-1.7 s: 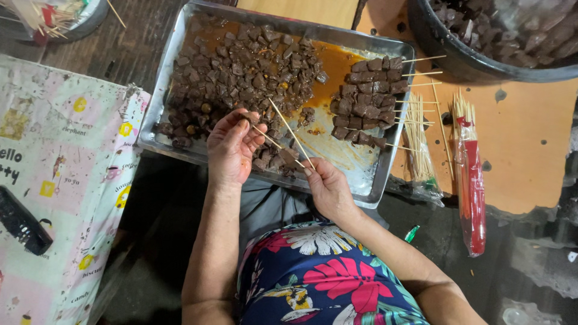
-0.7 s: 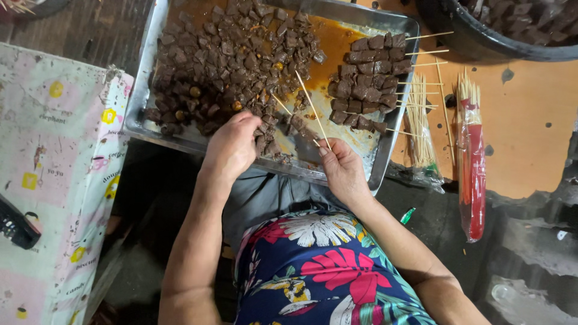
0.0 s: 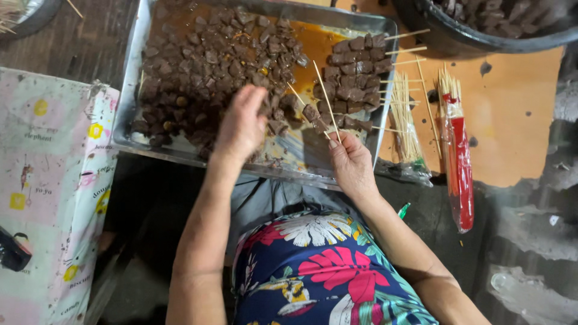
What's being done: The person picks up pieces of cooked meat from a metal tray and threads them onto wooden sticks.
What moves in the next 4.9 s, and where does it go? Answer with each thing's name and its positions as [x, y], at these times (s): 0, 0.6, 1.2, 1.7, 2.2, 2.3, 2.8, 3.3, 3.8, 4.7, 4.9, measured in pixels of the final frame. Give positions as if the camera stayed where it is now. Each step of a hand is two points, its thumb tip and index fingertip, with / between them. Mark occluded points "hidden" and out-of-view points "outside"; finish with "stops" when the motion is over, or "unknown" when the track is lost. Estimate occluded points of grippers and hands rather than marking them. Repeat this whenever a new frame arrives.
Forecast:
wooden skewer with meat: [311, 113] [312, 118] [281, 137] [278, 138] [276, 140] [276, 140] [300, 123] [323, 114] [313, 119] [287, 132] [285, 132]
wooden skewer: [327, 101] [326, 108] [293, 123] [291, 123] [285, 124] [285, 122] [315, 112] [340, 104] [329, 109] [307, 121] [303, 122]
brown meat cube: [311, 113] [310, 120] [281, 138] [279, 137] [275, 139] [274, 138] [299, 127] [323, 116] [312, 123] [293, 136] [291, 136]
brown meat cube: hidden hidden [242, 104] [241, 106] [251, 113] [252, 115] [291, 116] [315, 105] [302, 111] [281, 127] [278, 128]
left hand: [265, 114]/[269, 94] [269, 112]/[272, 103] [235, 99]/[238, 94] [234, 105]/[236, 98] [245, 112]/[246, 105] [248, 116]/[248, 108] [221, 114]/[219, 105] [270, 134]/[279, 125] [275, 138]/[271, 134] [249, 104]/[248, 90] [244, 99]/[247, 86]
right hand: [332, 143]/[327, 139] [332, 149]/[328, 147] [310, 162]/[304, 160] [307, 162]/[301, 159] [302, 162]/[296, 160] [300, 161]/[295, 159] [325, 154]/[319, 153] [343, 146]/[338, 143] [335, 149]/[330, 149] [319, 159]/[313, 158] [317, 160]/[311, 158]

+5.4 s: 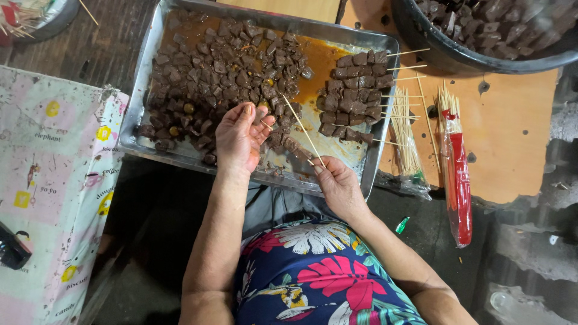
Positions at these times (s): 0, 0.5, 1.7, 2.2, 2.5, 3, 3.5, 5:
wooden skewer with meat: [288, 144] [288, 145] [361, 151] stops
wooden skewer: [303, 130] [299, 129] [366, 127] [360, 124] [302, 150] [278, 158] [278, 155] [299, 142]
brown meat cube: [259, 114] [264, 124] hidden hidden hidden hidden hidden hidden
brown meat cube: hidden hidden hidden hidden [231, 134] [244, 127] [249, 129] [307, 154]
left hand: [247, 105]/[252, 106] [257, 116]/[260, 114] [237, 140]/[233, 133] [271, 147]/[257, 143] [236, 132]/[232, 127] [238, 124]/[243, 117] [246, 128]/[249, 121] [247, 140]/[248, 137]
right hand: [317, 169]/[310, 166] [312, 166]/[305, 165] [391, 152]/[391, 152] [375, 172]/[371, 161] [323, 181]/[315, 179] [308, 185]/[302, 188] [305, 182]/[300, 187] [319, 173]/[312, 181]

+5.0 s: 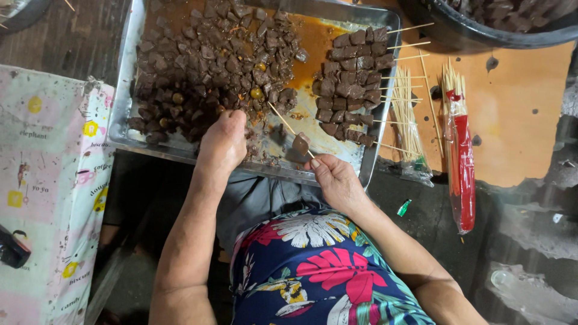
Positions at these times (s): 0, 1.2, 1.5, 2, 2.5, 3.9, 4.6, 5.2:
wooden skewer: [293, 131] [265, 141] [265, 130] [286, 125] [271, 139] [260, 142] [281, 132] [268, 137]
brown meat cube: [301, 144] [277, 152] [279, 146] [299, 137] [285, 148] [277, 154] [297, 144] [285, 146]
brown meat cube: hidden [237, 111] [268, 135] [287, 126] [273, 137] [263, 144] [285, 133] [272, 136]
brown meat cube: hidden hidden hidden hidden [224, 117] [229, 115] [273, 124] [259, 128]
left hand: [238, 130]/[240, 127] [229, 110]/[230, 103] [267, 129]/[268, 119] [193, 144]/[187, 130] [225, 118]/[221, 111] [223, 118]/[223, 110] [182, 114]/[176, 102] [208, 118]/[206, 115]
right hand: [314, 163]/[307, 171] [292, 167]/[287, 179] [289, 160]/[283, 174] [312, 156]/[308, 159] [301, 163]/[296, 167] [294, 167]/[289, 169] [311, 162]/[306, 166] [301, 162]/[296, 167]

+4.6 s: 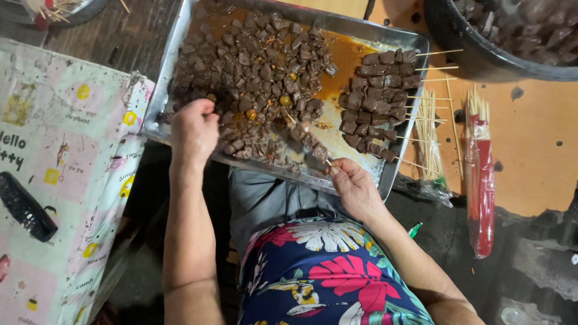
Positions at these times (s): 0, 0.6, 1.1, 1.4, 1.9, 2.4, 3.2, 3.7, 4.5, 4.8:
wooden skewer: [309, 139] [296, 142] [288, 145] [286, 146] [286, 145] [286, 148] [385, 111] [389, 98] stops
brown meat cube: [320, 153] [308, 154] [303, 159] [301, 160] [300, 159] [300, 157] hidden hidden hidden hidden
brown meat cube: [309, 141] [296, 143] [289, 148] [288, 149] [288, 148] [288, 147] hidden hidden hidden hidden
brown meat cube: [299, 132] [285, 135] [279, 138] [276, 140] [276, 139] [277, 137] hidden hidden hidden hidden
brown meat cube: hidden hidden [256, 117] [255, 112] [260, 115] [269, 127] hidden hidden hidden hidden
left hand: [214, 115]/[210, 103] [236, 121]/[234, 118] [254, 118]/[255, 108] [251, 112]/[251, 104] [256, 117]/[255, 109] [256, 124]/[260, 116] [265, 137]/[257, 128] [268, 139]/[259, 131] [268, 138]/[259, 131] [273, 138]/[264, 132]
right hand: [332, 171]/[326, 174] [322, 171]/[316, 175] [319, 174]/[312, 178] [317, 176]/[311, 179] [316, 174]/[309, 177] [315, 172]/[308, 176] [418, 117]/[419, 116] [451, 121]/[449, 110] outside/[414, 317] [506, 264]/[499, 267]

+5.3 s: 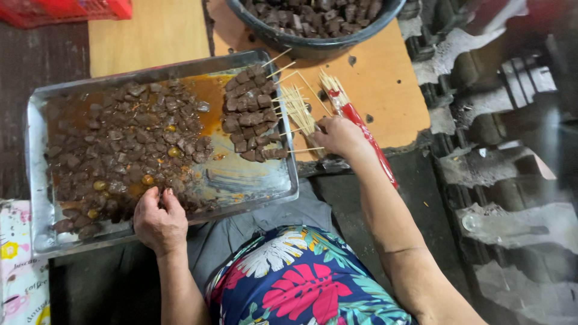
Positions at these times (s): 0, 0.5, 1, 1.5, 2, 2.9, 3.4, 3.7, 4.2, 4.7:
bunch of wooden skewers: hidden hidden [289, 101] [298, 83] [319, 41] [249, 163] [207, 183] [211, 177] [211, 178] [215, 170]
single bare wooden stick: [314, 94] [354, 93] stops
brown meat cube: hidden hidden hidden hidden hidden hidden [142, 179] [148, 174] [150, 175] [189, 188]
left hand: [169, 190]/[157, 190] [168, 190]/[156, 189] [165, 192]/[155, 193] [167, 194]/[156, 196] [166, 190]/[154, 189] [159, 173]/[161, 172] [131, 179]/[133, 168] [138, 174]/[142, 166] [145, 174]/[149, 167] [182, 182]/[190, 176]
right hand: [313, 134]/[318, 126] [344, 113]/[350, 109] [302, 97]/[304, 94] [307, 98]/[311, 100] [320, 64]/[316, 58] [272, 188]/[265, 185] [233, 203]/[231, 207] [232, 204]/[231, 202] [230, 203]/[229, 202] [229, 195]/[229, 196]

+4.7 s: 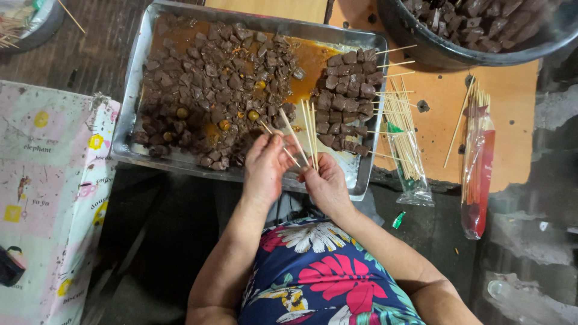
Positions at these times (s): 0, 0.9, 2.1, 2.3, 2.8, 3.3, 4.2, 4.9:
bunch of wooden skewers: [303, 138] [323, 133] [306, 133] [303, 135] stops
brown meat cube: [278, 144] [307, 143] [289, 146] [289, 148] [286, 151] [281, 151] hidden [289, 156]
brown meat cube: hidden hidden [238, 114] [247, 114] [251, 116] [258, 121] [278, 132] [277, 141]
left hand: [275, 136]/[283, 135] [235, 90]/[239, 86] [245, 117]/[238, 105] [250, 119]/[243, 96] [242, 109]/[246, 103] [257, 116]/[257, 109] [283, 128]/[283, 122] [212, 122]/[216, 104]
right hand: [305, 166]/[305, 167] [325, 161]/[327, 160] [311, 164]/[313, 161] [310, 165]/[310, 163] [307, 168]/[307, 164] [300, 167]/[301, 165] [301, 160]/[302, 160] [304, 165]/[307, 166]

